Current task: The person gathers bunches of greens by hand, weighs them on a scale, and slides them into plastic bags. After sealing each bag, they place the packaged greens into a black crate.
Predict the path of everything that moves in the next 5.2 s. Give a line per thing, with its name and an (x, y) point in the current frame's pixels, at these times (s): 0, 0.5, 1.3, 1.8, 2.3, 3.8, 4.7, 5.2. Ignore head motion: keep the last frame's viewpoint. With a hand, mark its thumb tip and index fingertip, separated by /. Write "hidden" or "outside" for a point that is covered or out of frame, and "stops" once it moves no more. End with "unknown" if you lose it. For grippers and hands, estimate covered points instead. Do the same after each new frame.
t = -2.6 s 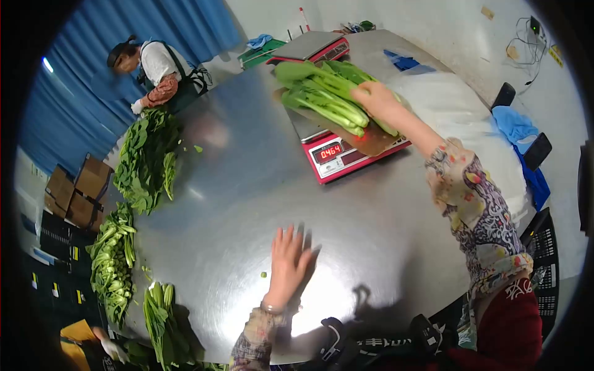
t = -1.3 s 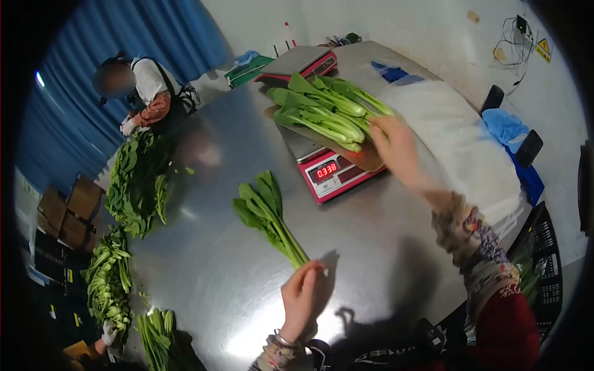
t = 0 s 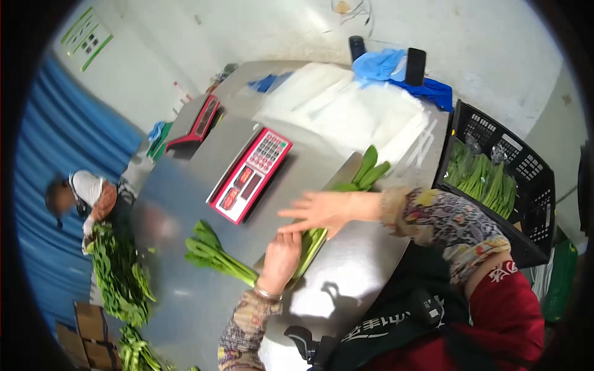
curved brown plastic scoop sheet: (342, 181) (404, 186) (428, 170) (383, 162) (364, 211) hidden (244, 148) (244, 148)
bunch of leafy greens: (334, 209) (401, 184) (415, 153) (379, 148) (349, 207) (320, 162) (337, 215) (355, 213)
clear plastic bag: hidden (358, 128) (376, 133) (384, 155) (365, 210) (307, 138) (357, 221) (388, 227)
left hand: (291, 242)/(293, 230) (350, 153)/(348, 149) (372, 130)/(369, 130) (425, 191)/(426, 181) (404, 255)/(412, 249) (272, 108)/(268, 96) (391, 280)/(400, 284) (405, 285)/(410, 290)
right hand: (326, 233)/(280, 230) (428, 217)/(420, 176) (435, 179)/(428, 150) (395, 177)/(395, 144) (338, 198)/(340, 165) unknown

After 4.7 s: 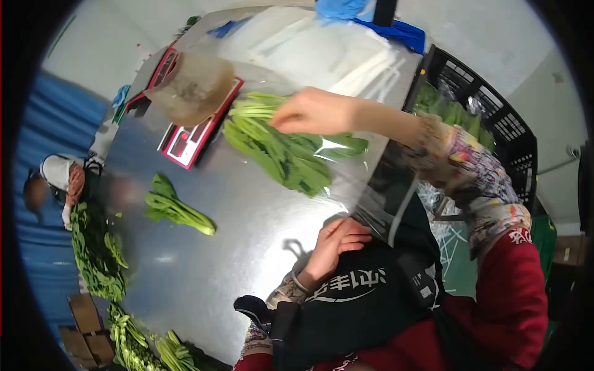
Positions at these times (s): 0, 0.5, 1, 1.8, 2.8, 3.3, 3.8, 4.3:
bunch of leafy greens: (283, 147) (299, 141) (297, 148) (303, 162) (302, 157) (287, 165) hidden hidden
clear plastic bag: (306, 153) (338, 156) (324, 167) (302, 165) (304, 157) (293, 159) hidden hidden
left hand: (347, 221)/(359, 227) (363, 227)/(371, 234) (315, 270)/(320, 277) (264, 238)/(276, 243) (301, 195)/(268, 173) (243, 201)/(250, 179) (242, 250)/(258, 230) (160, 323)/(151, 328)
right hand: (285, 130)/(279, 125) (399, 240)/(396, 233) (458, 222)/(455, 220) (369, 165)/(374, 179) (338, 141)/(327, 119) (322, 111)/(310, 98) (483, 135)/(485, 128) (423, 90)/(418, 74)

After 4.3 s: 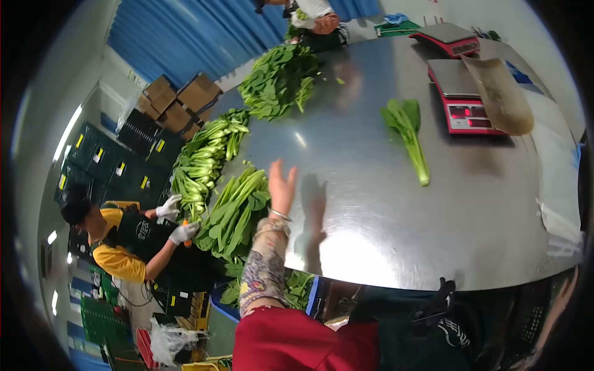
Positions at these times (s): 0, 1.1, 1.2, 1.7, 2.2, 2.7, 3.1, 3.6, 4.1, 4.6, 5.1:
curved brown plastic scoop sheet: (499, 95) (499, 95) (499, 95) (499, 95) (499, 95) (499, 95) (499, 95) (499, 95) (499, 95) (499, 95) (497, 112)
single leafy green stalk: (408, 137) (321, 199) (355, 192) hidden hidden hidden hidden hidden hidden hidden hidden
large pile of leafy greens: (232, 213) (298, 208) (326, 195) (388, 191) (404, 173) stops
bunch of leafy greens: hidden hidden hidden (463, 212) (464, 214) (486, 220) (489, 216) (510, 186) (502, 71) (493, 83) (496, 85)
left hand: (295, 169)/(280, 161) (295, 193)/(283, 179) (321, 186)/(306, 167) (449, 217)/(437, 186) (460, 201)/(445, 181) (474, 198)/(446, 182) (488, 206)/(480, 191) (510, 190)/(493, 167) (487, 39)/(482, 38) (467, 59)/(465, 66) (440, 191)/(428, 178)

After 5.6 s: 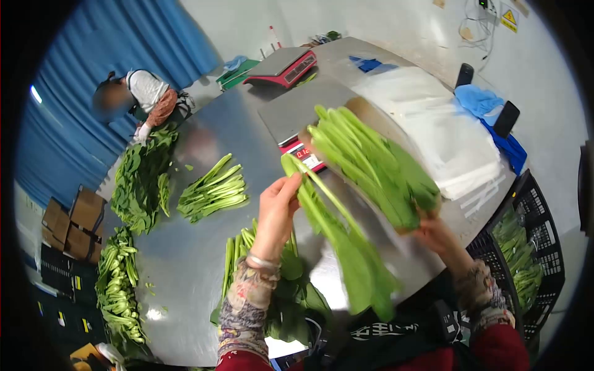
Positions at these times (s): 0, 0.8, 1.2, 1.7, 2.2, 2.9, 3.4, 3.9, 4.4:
curved brown plastic scoop sheet: (376, 172) (403, 228) (438, 218) (499, 232) (504, 203) (478, 147) (485, 188) (454, 245) (431, 243)
bunch of leafy greens: (373, 167) (399, 230) (423, 210) (497, 218) (499, 185) (468, 125) (477, 167) (434, 215) (408, 217)
single leafy green stalk: (345, 243) (390, 247) hidden hidden hidden hidden hidden hidden hidden
clear plastic bag: hidden hidden (468, 147) (467, 146) (472, 148) (451, 122) (471, 154) (446, 228) (424, 232)
left hand: (296, 175)/(304, 179) (388, 238)/(387, 252) (409, 217)/(408, 227) (454, 162)/(451, 158) (454, 143)/(452, 140) (432, 104)/(431, 102) (429, 146)/(411, 140) (427, 241)/(427, 234) (422, 264)/(422, 252)
right hand: (419, 222)/(416, 200) (422, 228)/(413, 213) (443, 257)/(434, 233) (499, 293)/(503, 271) (501, 253)/(503, 228) (478, 178)/(475, 155) (481, 238)/(483, 212) (449, 262)/(445, 242) (429, 253)/(421, 240)

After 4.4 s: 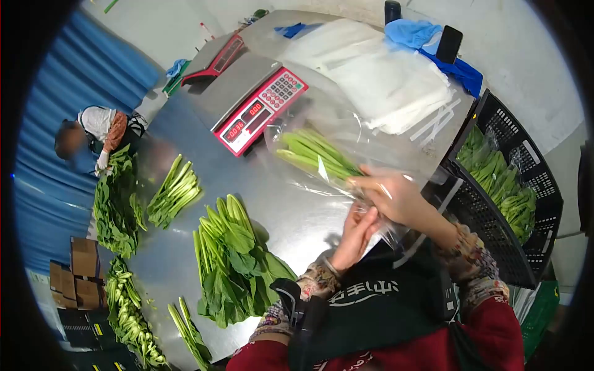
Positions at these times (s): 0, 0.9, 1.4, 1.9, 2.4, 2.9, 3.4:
curved brown plastic scoop sheet: (353, 181) (285, 28) (274, 30) (252, 64) (242, 82) (255, 89) (255, 89)
bunch of leafy greens: (325, 160) (263, 28) (337, 151) (292, 66) (318, 166) (340, 168) (346, 169)
clear plastic bag: (348, 172) (282, 64) (303, 84) (289, 42) (325, 174) (361, 191) (383, 198)
left hand: (371, 208)/(371, 196) (254, 86)/(255, 96) (254, 88)/(238, 61) (299, 46)/(312, 42) (335, 223)/(328, 224) (365, 254)/(371, 264) (361, 260)/(366, 272)
right hand: (369, 194)/(355, 181) (380, 18)/outside outside unknown

